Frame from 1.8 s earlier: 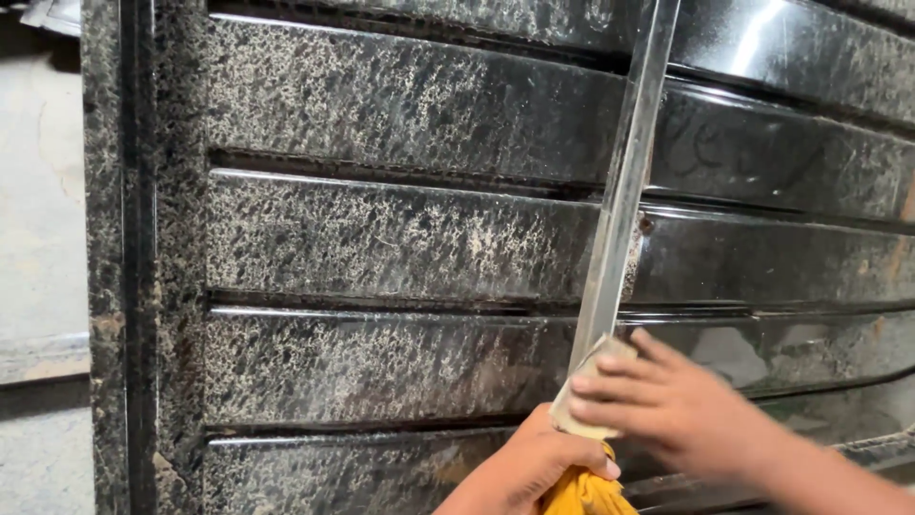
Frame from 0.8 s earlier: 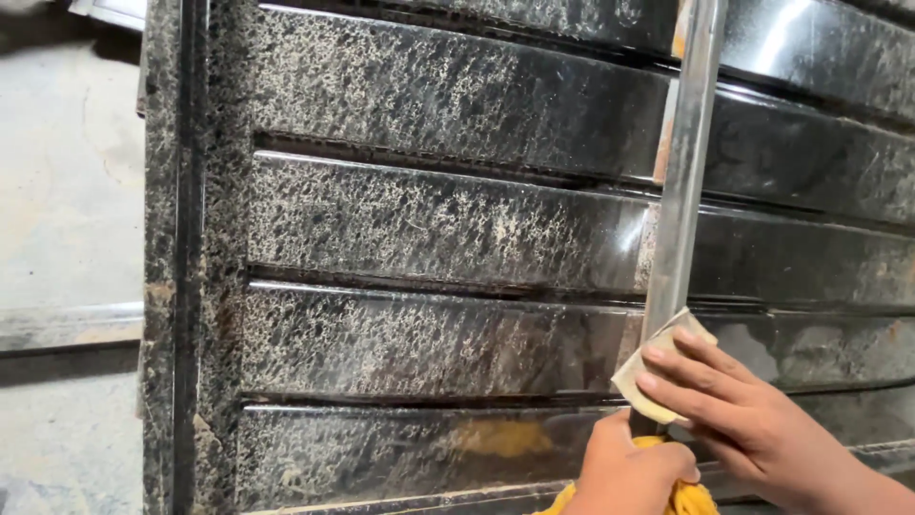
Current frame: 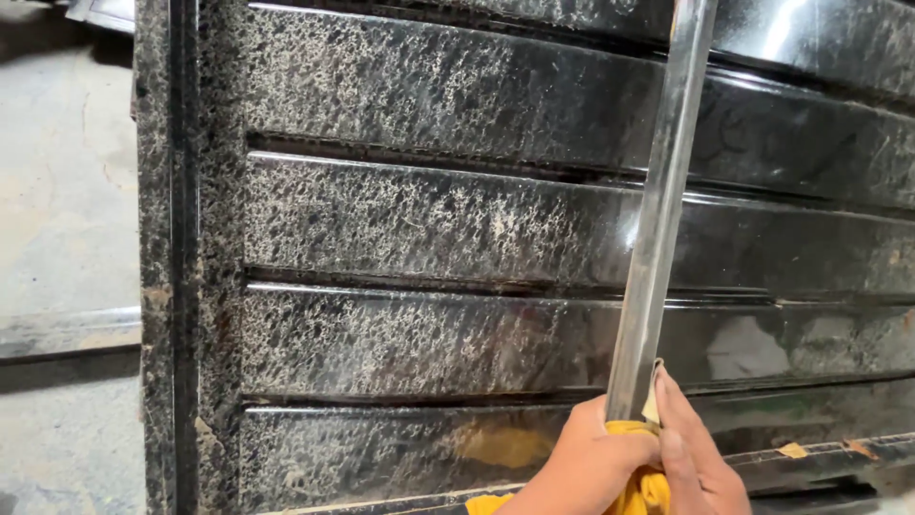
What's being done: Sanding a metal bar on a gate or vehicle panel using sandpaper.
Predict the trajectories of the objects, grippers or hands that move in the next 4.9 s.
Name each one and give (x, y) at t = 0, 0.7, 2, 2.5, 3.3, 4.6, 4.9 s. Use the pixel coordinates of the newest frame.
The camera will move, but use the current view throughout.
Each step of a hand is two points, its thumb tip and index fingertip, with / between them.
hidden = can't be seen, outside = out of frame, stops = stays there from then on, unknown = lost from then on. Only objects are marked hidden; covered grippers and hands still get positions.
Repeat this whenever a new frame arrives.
folded sandpaper: (653, 393) (637, 277) (615, 306) (625, 310) (748, 296) (591, 338) (618, 263)
yellow cloth: (636, 484) (602, 478) (590, 479) (595, 480) (600, 474) (606, 478) (623, 482)
long square metal bar: (662, 212) (645, 210) (629, 218) (635, 219) (643, 208) (636, 214) (657, 216)
left hand: (656, 443)/(661, 419) (619, 448)/(622, 437) (618, 424)/(624, 397) (619, 427)/(622, 399) (616, 436)/(621, 408) (625, 439)/(628, 411) (640, 458)/(639, 424)
right hand: (665, 435)/(655, 383) (627, 309)/(648, 268) (606, 326)/(642, 298) (617, 323)/(648, 308) (714, 323)/(732, 282) (630, 377)/(589, 327) (640, 307)/(614, 251)

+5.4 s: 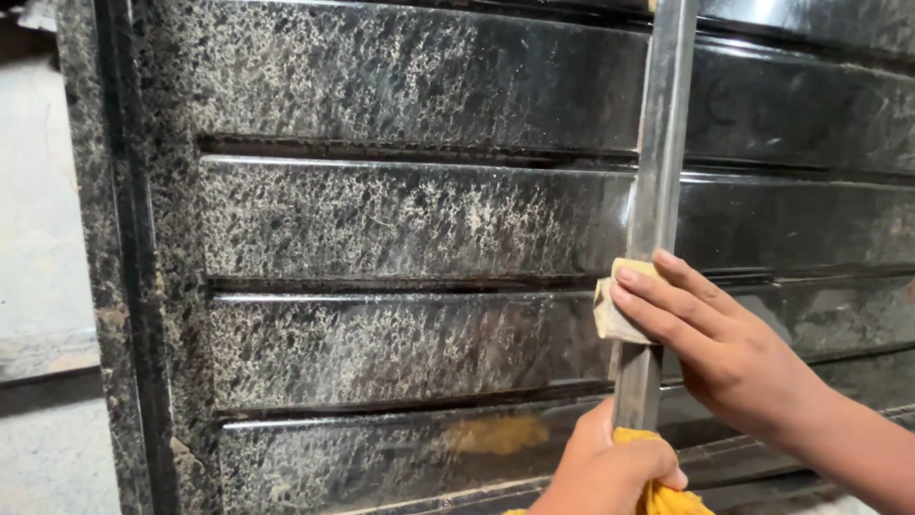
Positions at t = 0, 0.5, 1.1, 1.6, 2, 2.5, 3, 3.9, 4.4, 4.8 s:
folded sandpaper: (626, 300) (615, 255) (596, 284) (596, 378) (617, 367) (640, 342) (653, 335) (651, 355) (651, 341) (627, 384)
yellow cloth: (663, 489) (625, 463) (615, 474) (619, 486) (627, 489) (636, 494) (638, 495) (647, 503) (646, 492) (631, 481)
long square metal bar: (656, 212) (641, 200) (623, 205) (624, 212) (635, 229) (628, 245) (625, 243) (632, 246) (631, 236) (623, 223)
left hand: (664, 465)/(667, 419) (653, 439)/(605, 398) (625, 443)/(622, 421) (623, 451)/(622, 419) (642, 441)/(649, 399) (646, 444)/(642, 405) (652, 449)/(645, 417) (652, 451)/(644, 420) (651, 451)/(642, 417) (640, 449)/(633, 419)
right hand: (684, 341)/(618, 293) (653, 297)/(612, 241) (645, 335)/(598, 278) (651, 397)/(596, 363) (641, 420)/(609, 365) (634, 354)/(660, 302) (649, 358)/(671, 328) (642, 379)/(664, 378) (643, 366)/(669, 367) (632, 384)/(658, 387)

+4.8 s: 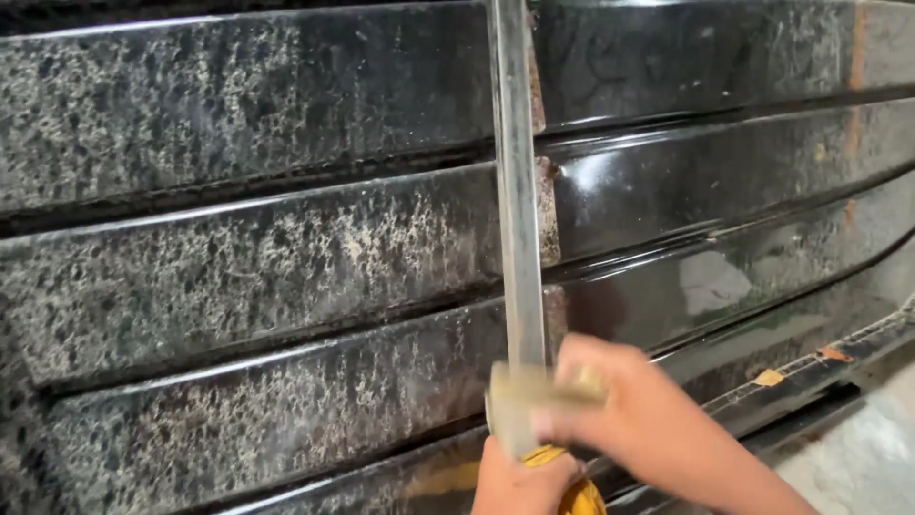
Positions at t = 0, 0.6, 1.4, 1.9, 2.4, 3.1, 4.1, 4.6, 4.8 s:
folded sandpaper: (535, 402) (541, 342) (533, 342) (523, 382) (553, 361) (546, 337) (549, 342) (551, 431) (555, 353)
yellow cloth: (575, 494) (578, 492) (571, 494) (565, 500) (583, 502) stops
right hand: (538, 402)/(567, 397) (534, 360)/(572, 367) (531, 372)/(557, 370) (528, 398)/(552, 388) (544, 394)/(572, 389) (540, 368)/(575, 373) (540, 378)/(576, 378) (547, 443)/(582, 428) (548, 385)/(579, 386)

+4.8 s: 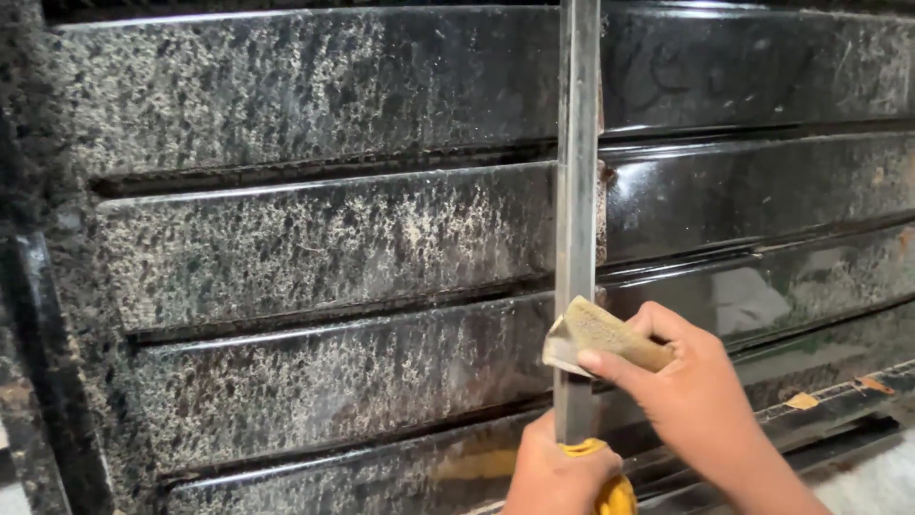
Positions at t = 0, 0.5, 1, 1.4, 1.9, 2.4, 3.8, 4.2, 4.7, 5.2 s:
folded sandpaper: (598, 339) (587, 412) (583, 377) (691, 301) (597, 384) (577, 384) (550, 348) (562, 245) (554, 232) (574, 226)
yellow cloth: (612, 491) (615, 496) (610, 491) (609, 488) (607, 490) (603, 492) (589, 481) (594, 487) (583, 486) (582, 469)
long square metal bar: (576, 222) (580, 223) (575, 219) (574, 218) (576, 220) (569, 216) (563, 197) (576, 173) (573, 159) (576, 145)
left hand: (613, 455)/(609, 417) (616, 459)/(616, 422) (614, 460)/(606, 428) (613, 463)/(603, 424) (613, 461)/(608, 419) (606, 461)/(599, 413) (595, 456)/(586, 409) (596, 463)/(594, 418) (589, 468)/(584, 435) (586, 463)/(585, 425)
right hand: (588, 369)/(620, 373) (590, 412)/(613, 405) (588, 390)/(620, 388) (681, 312)/(699, 309) (600, 380)/(619, 313) (581, 379)/(608, 325) (567, 338)/(591, 340) (574, 253)/(598, 255) (567, 236)/(592, 242) (584, 234)/(608, 241)

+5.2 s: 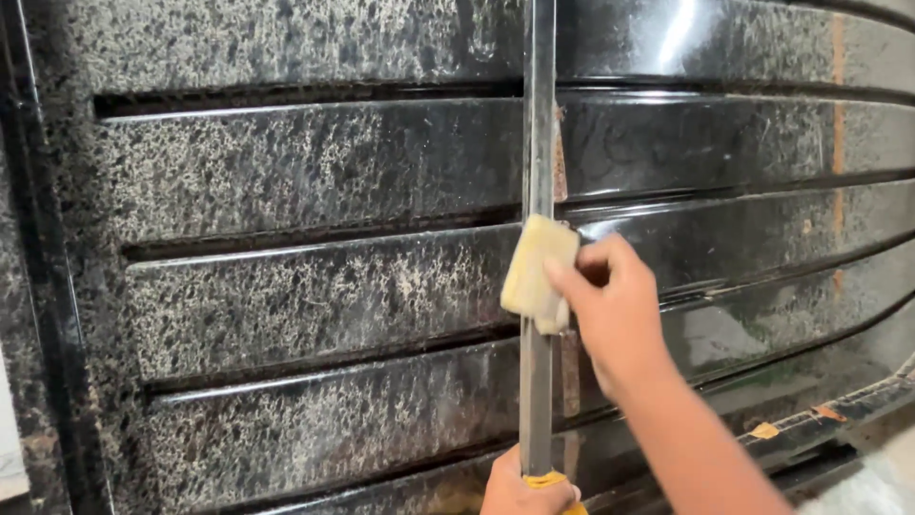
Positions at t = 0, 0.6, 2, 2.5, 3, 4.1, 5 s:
folded sandpaper: (539, 272) (549, 301) (616, 369) (568, 346) (568, 363) (557, 402) (560, 442)
yellow cloth: (563, 498) (559, 499) outside outside outside outside outside
long square metal bar: (538, 203) (533, 227) (546, 278) (532, 283) (530, 290) (524, 333) (535, 315)
left hand: (567, 491)/(563, 455) (566, 491)/(562, 455) (594, 476)/(585, 461) (586, 471)/(579, 453) (587, 455)/(585, 443) (578, 491)/(572, 475) (582, 495)/(574, 469)
right hand: (548, 278)/(568, 283) (558, 302)/(576, 306) (626, 352)/(609, 329) (574, 385)/(551, 336) (581, 403)/(552, 353) (574, 433)/(546, 381) (569, 477)/(546, 415)

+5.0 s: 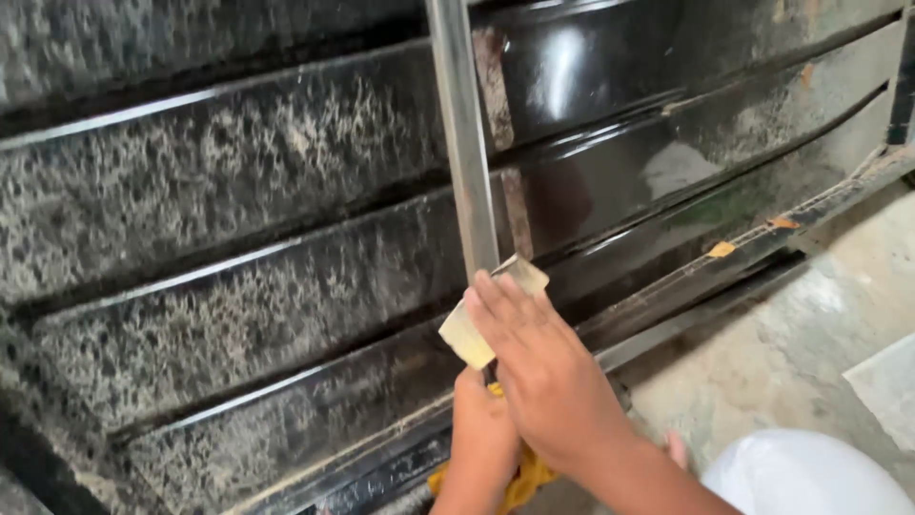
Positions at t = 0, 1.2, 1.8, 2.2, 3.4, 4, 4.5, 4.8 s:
folded sandpaper: (489, 310) (479, 270) (446, 55) (453, 171) (448, 105) (525, 258) (521, 265) (529, 277)
yellow cloth: (518, 472) (523, 464) (529, 430) (531, 431) (533, 431) (535, 423) (525, 411) (521, 413)
long square metal bar: (470, 179) (463, 147) (467, 261) (456, 105) (465, 222) (465, 160) (459, 161) (457, 151)
left hand: (526, 361)/(520, 337) (533, 371)/(526, 346) (525, 386)/(521, 357) (522, 375)/(516, 355) (523, 383)/(525, 361) (519, 357)/(515, 326) (527, 359)/(499, 327) (520, 348)/(475, 300)
right hand: (501, 346)/(469, 284) (492, 303)/(471, 231) (454, 116)/(434, 19) (471, 211)/(448, 131) (470, 157)/(433, 78) (543, 271)/(528, 245) (539, 280)/(520, 257) (546, 281)/(527, 262)

